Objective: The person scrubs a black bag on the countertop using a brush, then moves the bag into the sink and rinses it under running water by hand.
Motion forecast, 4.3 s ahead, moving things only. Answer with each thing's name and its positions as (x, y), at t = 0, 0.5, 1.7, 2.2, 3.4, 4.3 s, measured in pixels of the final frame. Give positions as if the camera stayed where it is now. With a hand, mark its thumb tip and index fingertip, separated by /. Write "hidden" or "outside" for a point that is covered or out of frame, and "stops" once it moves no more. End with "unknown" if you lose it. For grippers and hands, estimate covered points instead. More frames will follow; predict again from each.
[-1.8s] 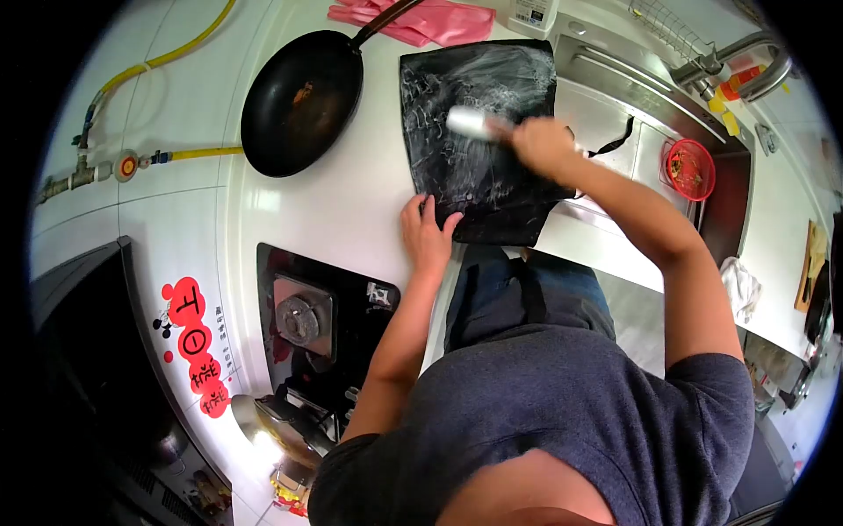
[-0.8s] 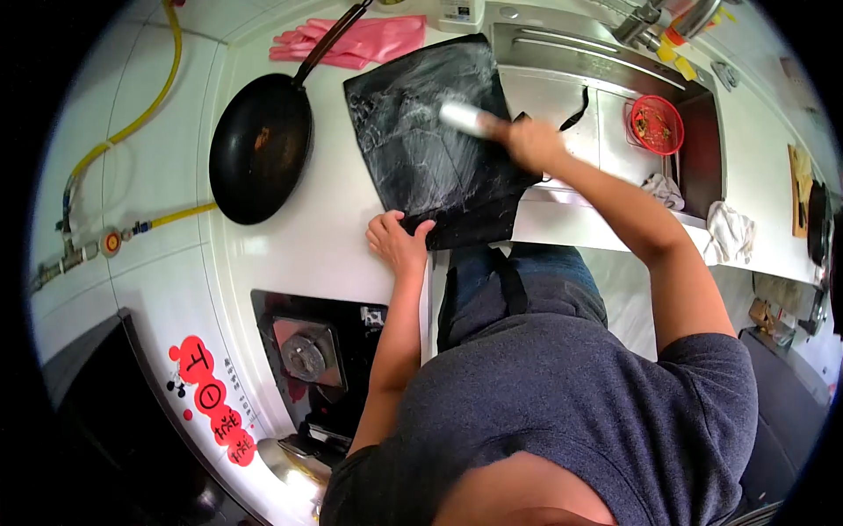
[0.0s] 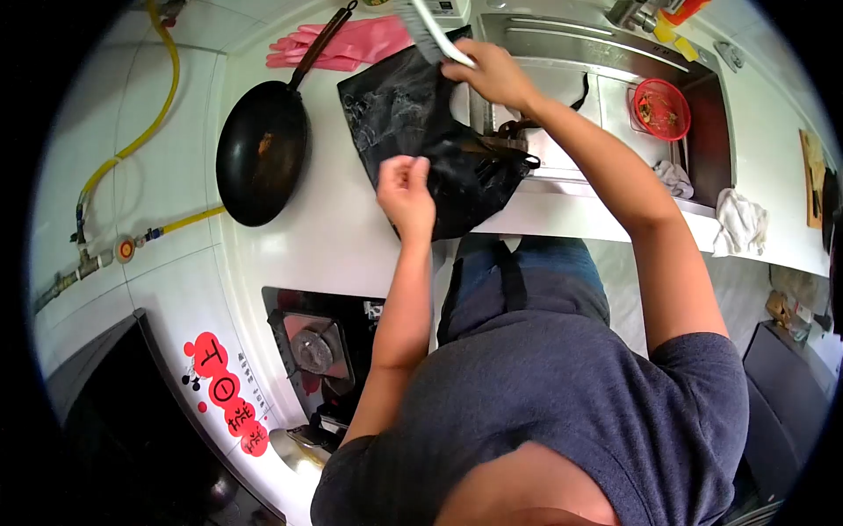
black bag: (432, 138) (426, 140) (429, 133) (437, 145) (541, 117) (637, 126)
white scrub brush: (439, 37) (446, 71) (446, 80) (474, 58) (646, 150) (696, 153)
left hand: (427, 160)/(418, 163) (428, 187)/(422, 195) (427, 186)/(419, 194) (351, 131)/(377, 114) (556, 87)/(557, 89) (686, 45)/(658, 0)
right hand: (450, 72)/(454, 57) (471, 98)/(449, 80) (455, 103)/(464, 101) (481, 80)/(487, 62) (639, 164)/(641, 150) (695, 165)/(689, 147)

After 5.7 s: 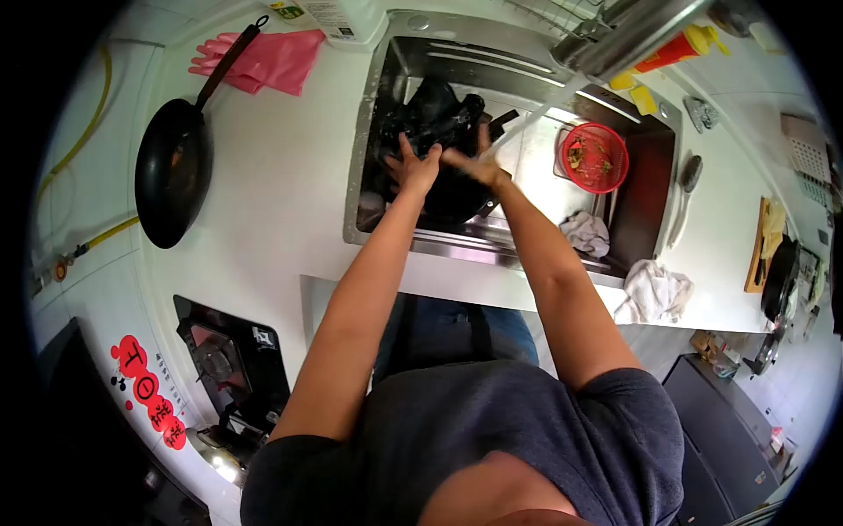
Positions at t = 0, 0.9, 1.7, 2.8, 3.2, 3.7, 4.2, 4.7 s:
black bag: (435, 142) (454, 144) (484, 168) (508, 195) (506, 200) (490, 183) (506, 190) (522, 197)
left hand: (436, 146)/(395, 138) (471, 144)/(482, 145) (475, 138)/(475, 143) (475, 138)/(487, 143) (470, 148)/(479, 152) (436, 100)/(454, 95) (448, 132)/(468, 137) (468, 133)/(486, 140)
right hand: (446, 161)/(483, 127) (488, 136)/(506, 123) (494, 162)/(493, 144) (487, 133)/(490, 142) (494, 134)/(495, 145) (498, 181)/(489, 154) (440, 193)/(458, 184) (470, 152)/(479, 147)

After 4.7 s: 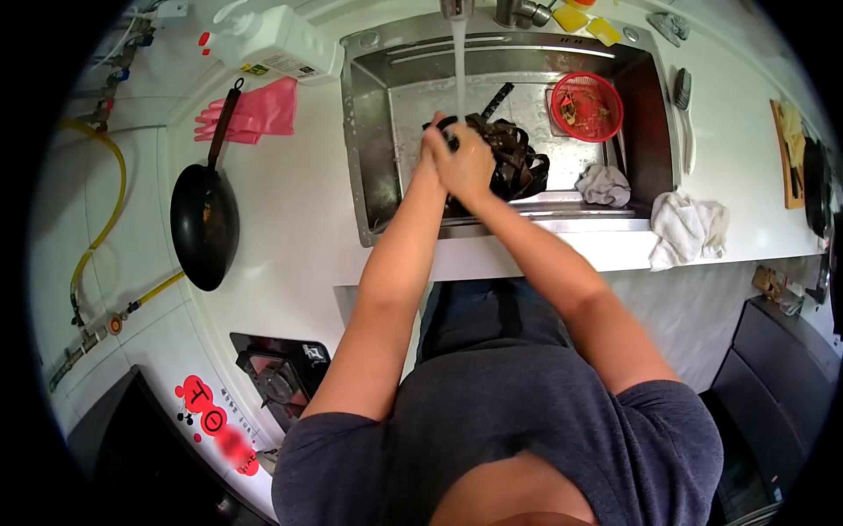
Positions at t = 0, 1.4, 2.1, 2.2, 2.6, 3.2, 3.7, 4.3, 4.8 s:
black bag: (498, 158) (506, 170) (489, 170) (481, 165) (509, 167) (510, 164) (502, 155) (484, 171) (484, 166)
left hand: (441, 119)/(459, 119) (453, 122)/(470, 126) (431, 101)/(436, 100) (432, 112)/(433, 109) (459, 115)/(478, 126) (457, 116)/(470, 123) (441, 123)/(447, 126) (466, 118)/(484, 130) (420, 134)/(430, 132)
right hand: (437, 132)/(447, 127) (464, 117)/(474, 123) (478, 153)/(486, 143) (489, 147)/(490, 136) (479, 106)/(491, 113) (481, 115)/(491, 123) (532, 96)/(529, 105) (486, 102)/(494, 105) (472, 138)/(478, 115)

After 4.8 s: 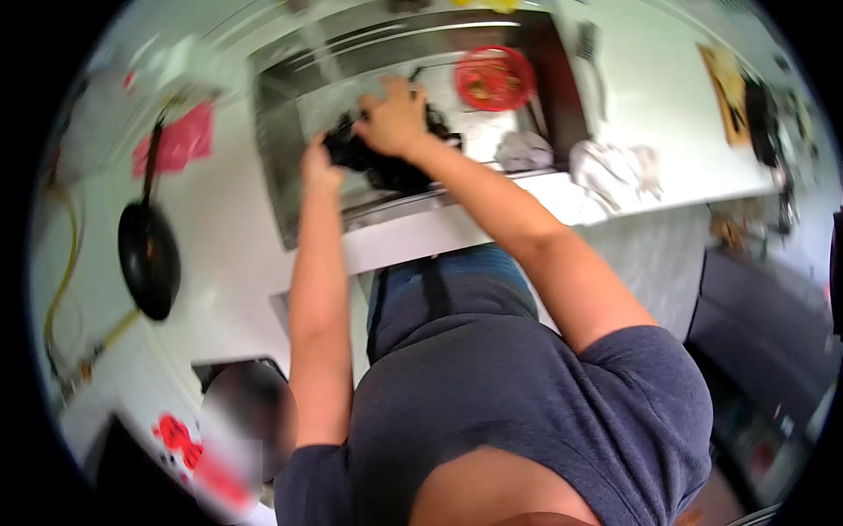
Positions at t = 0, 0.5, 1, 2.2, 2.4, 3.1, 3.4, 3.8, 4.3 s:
black bag: (387, 151) (407, 135) (405, 134) (370, 148) (357, 144) (348, 135) (358, 135) (367, 131) (349, 137)
white cleaning cloth: (611, 174) (609, 170) (573, 188) (252, 295) (213, 272) (177, 191) (202, 171) (216, 248) (231, 230)
left hand: (324, 132)/(335, 129) (347, 144)/(348, 143) (345, 151)/(344, 151) (436, 154)/(421, 141) (405, 147)/(396, 144) (387, 155)/(384, 144) (392, 150)/(386, 136) (404, 155)/(403, 141) (394, 151)/(387, 143)
right hand: (367, 125)/(372, 102) (575, 186)/(585, 159) (573, 202)/(570, 185) (284, 298)/(265, 303) (231, 267)/(216, 267) (187, 196)/(180, 185) (215, 176)/(204, 162) (234, 248)/(219, 242) (254, 232)/(237, 228)

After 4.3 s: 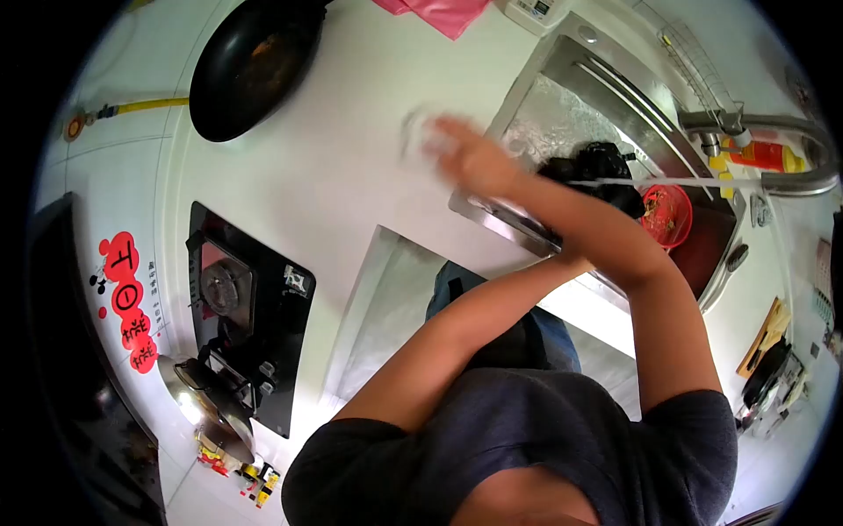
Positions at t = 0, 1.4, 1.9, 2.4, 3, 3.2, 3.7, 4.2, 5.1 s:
black bag: (595, 181) (630, 229) (641, 239) (627, 231) (631, 231) (629, 234) (637, 234) (627, 226) (626, 224)
white cleaning cloth: (424, 137) (400, 142) stops
left hand: (621, 235)/(616, 221) (603, 146)/(611, 150) (640, 170)/(640, 182) (636, 167)/(632, 173) (611, 156)/(620, 170) (627, 168)/(625, 175) (625, 164)/(632, 175) (639, 176)/(623, 169) (586, 131)/(592, 134)
right hand: (445, 163)/(430, 139) (618, 214)/(634, 203) (666, 176)/(645, 178) (665, 179)/(650, 178) (623, 200)/(631, 197) (653, 174)/(647, 184) (651, 186)/(648, 192) (656, 166)/(632, 163) (605, 212)/(640, 182)

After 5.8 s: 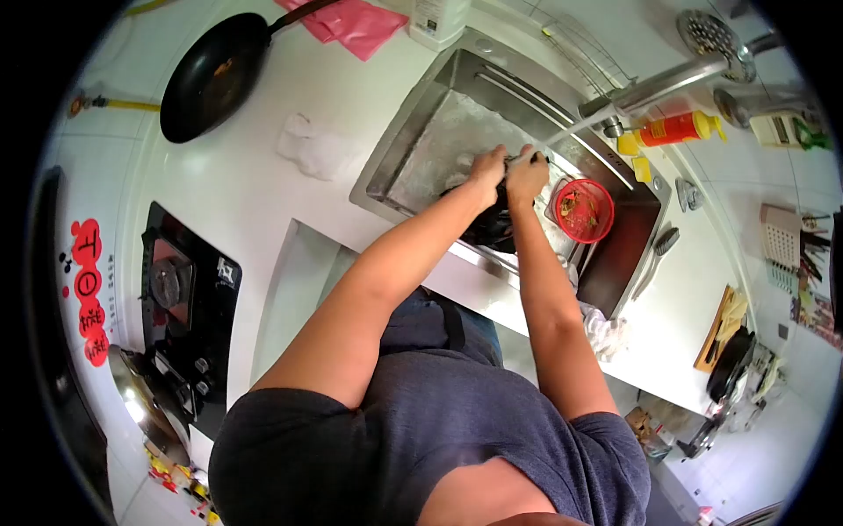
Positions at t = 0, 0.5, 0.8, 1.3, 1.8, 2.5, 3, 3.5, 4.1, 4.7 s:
black bag: (490, 216) (483, 202) (480, 192) (479, 190) (476, 190) (486, 198) (480, 205) (487, 211) (504, 204) (493, 218)
left hand: (499, 144)/(505, 157) (488, 151)/(483, 148) (450, 111)/(433, 101) (472, 132)/(458, 129) (473, 123)/(475, 132) (494, 133)/(504, 153) (485, 139)/(494, 155) (489, 145)/(501, 159) (490, 137)/(501, 142) (500, 147)/(509, 153)
right hand: (522, 147)/(515, 157) (506, 145)/(501, 151) (498, 161)/(495, 151) (506, 162)/(512, 160) (502, 179)/(504, 173) (516, 132)/(520, 129) (500, 150)/(496, 167) (508, 144)/(511, 158) (518, 184)/(526, 178) (521, 147)/(524, 158)

